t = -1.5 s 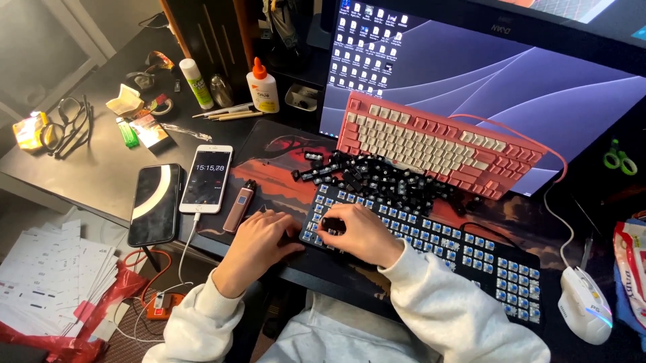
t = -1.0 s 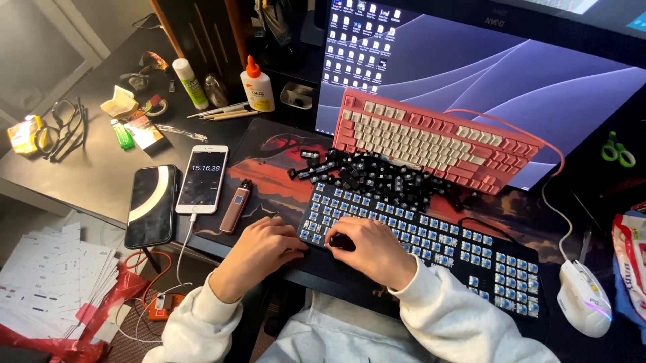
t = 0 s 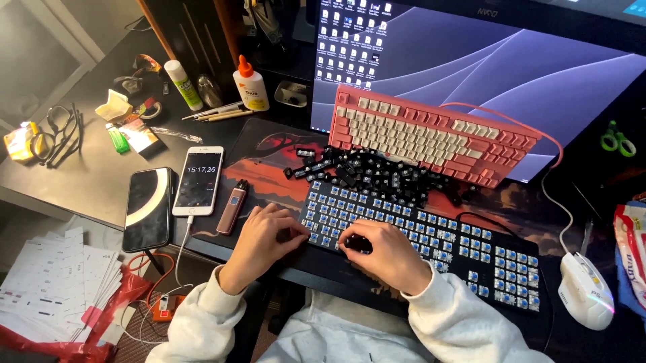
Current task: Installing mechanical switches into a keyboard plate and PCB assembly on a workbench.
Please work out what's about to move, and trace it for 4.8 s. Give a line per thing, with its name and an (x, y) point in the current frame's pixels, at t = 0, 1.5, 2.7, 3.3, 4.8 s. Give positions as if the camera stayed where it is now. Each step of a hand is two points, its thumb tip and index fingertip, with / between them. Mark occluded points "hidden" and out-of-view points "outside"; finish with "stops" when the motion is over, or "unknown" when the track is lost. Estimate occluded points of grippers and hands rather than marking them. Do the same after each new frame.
black-handled screwdriver: (356, 244) (324, 212) (306, 229) (308, 222) (306, 211)
left hand: (305, 241)/(306, 235) (302, 247)/(302, 230) (312, 242)/(293, 226) (314, 229)/(316, 226) (303, 223)/(295, 227)
right hand: (346, 249)/(341, 241) (329, 216)/(317, 202) (301, 232)/(291, 215) (306, 226)/(301, 206) (304, 224)/(305, 195)

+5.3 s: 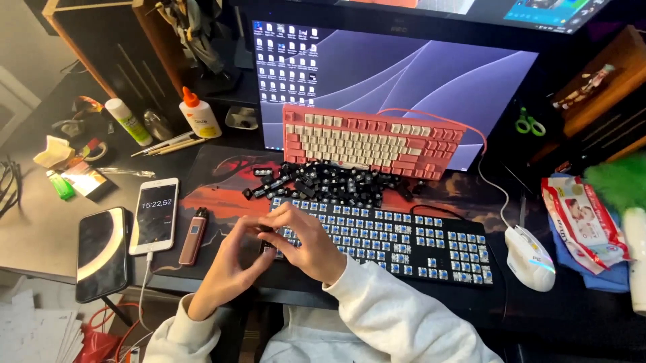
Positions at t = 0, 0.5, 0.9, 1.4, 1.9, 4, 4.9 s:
black-handled screwdriver: (265, 232) (267, 232) (269, 231) (261, 231) (263, 225) (539, 311) (397, 326)
left hand: (272, 250)/(272, 227) (264, 241)/(272, 238) (274, 243)/(266, 243) (262, 240)/(265, 247) (267, 238)/(261, 249) (222, 186)/(218, 186) (354, 290)/(355, 293)
right hand: (261, 240)/(266, 227) (266, 238)/(251, 225) (257, 243)/(260, 224) (263, 237)/(253, 225) (266, 233)/(256, 214) (519, 290)/(507, 288) (362, 303)/(364, 296)

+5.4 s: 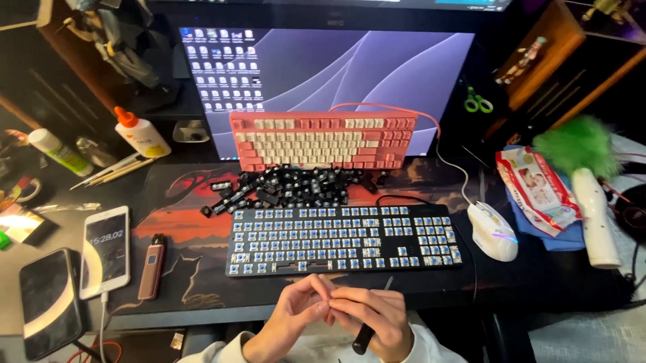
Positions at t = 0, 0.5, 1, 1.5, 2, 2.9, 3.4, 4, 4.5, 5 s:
black-handled screwdriver: (369, 325) (372, 323) (371, 320) (370, 320) (333, 268) (227, 221) (226, 220) (200, 194) (212, 205) (213, 207)
left hand: (329, 298)/(327, 303) (326, 299)/(328, 304) (326, 301)/(326, 306) (325, 301)/(324, 306) (327, 320)/(324, 324) (332, 317)/(327, 320) stops
right hand: (332, 311)/(330, 299) (335, 311)/(331, 301) (335, 310)/(335, 305) (332, 310)/(333, 305) (331, 263)/(313, 262) (230, 235)/(231, 236) (231, 236)/(235, 234) (197, 206)/(190, 202) (210, 215)/(204, 209) (211, 215)/(207, 210)

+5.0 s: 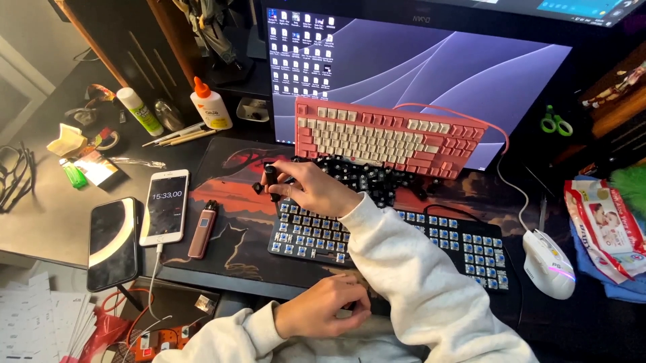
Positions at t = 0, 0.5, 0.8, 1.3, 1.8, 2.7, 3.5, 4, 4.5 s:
left hand: (369, 314)/(362, 316) (369, 314)/(362, 316) (368, 314)/(362, 315) (369, 314)/(362, 315) (369, 313)/(361, 315) (369, 315)/(362, 315) (310, 262)/(311, 271) (274, 197)/(252, 187) (268, 199)/(273, 192)
right hand: (269, 190)/(266, 185) (269, 193)/(262, 191) (269, 196)/(262, 193) (266, 212)/(264, 189) (269, 190)/(243, 170) (264, 201)/(244, 178) (262, 214)/(270, 189) (259, 204)/(263, 189) (270, 197)/(259, 182)

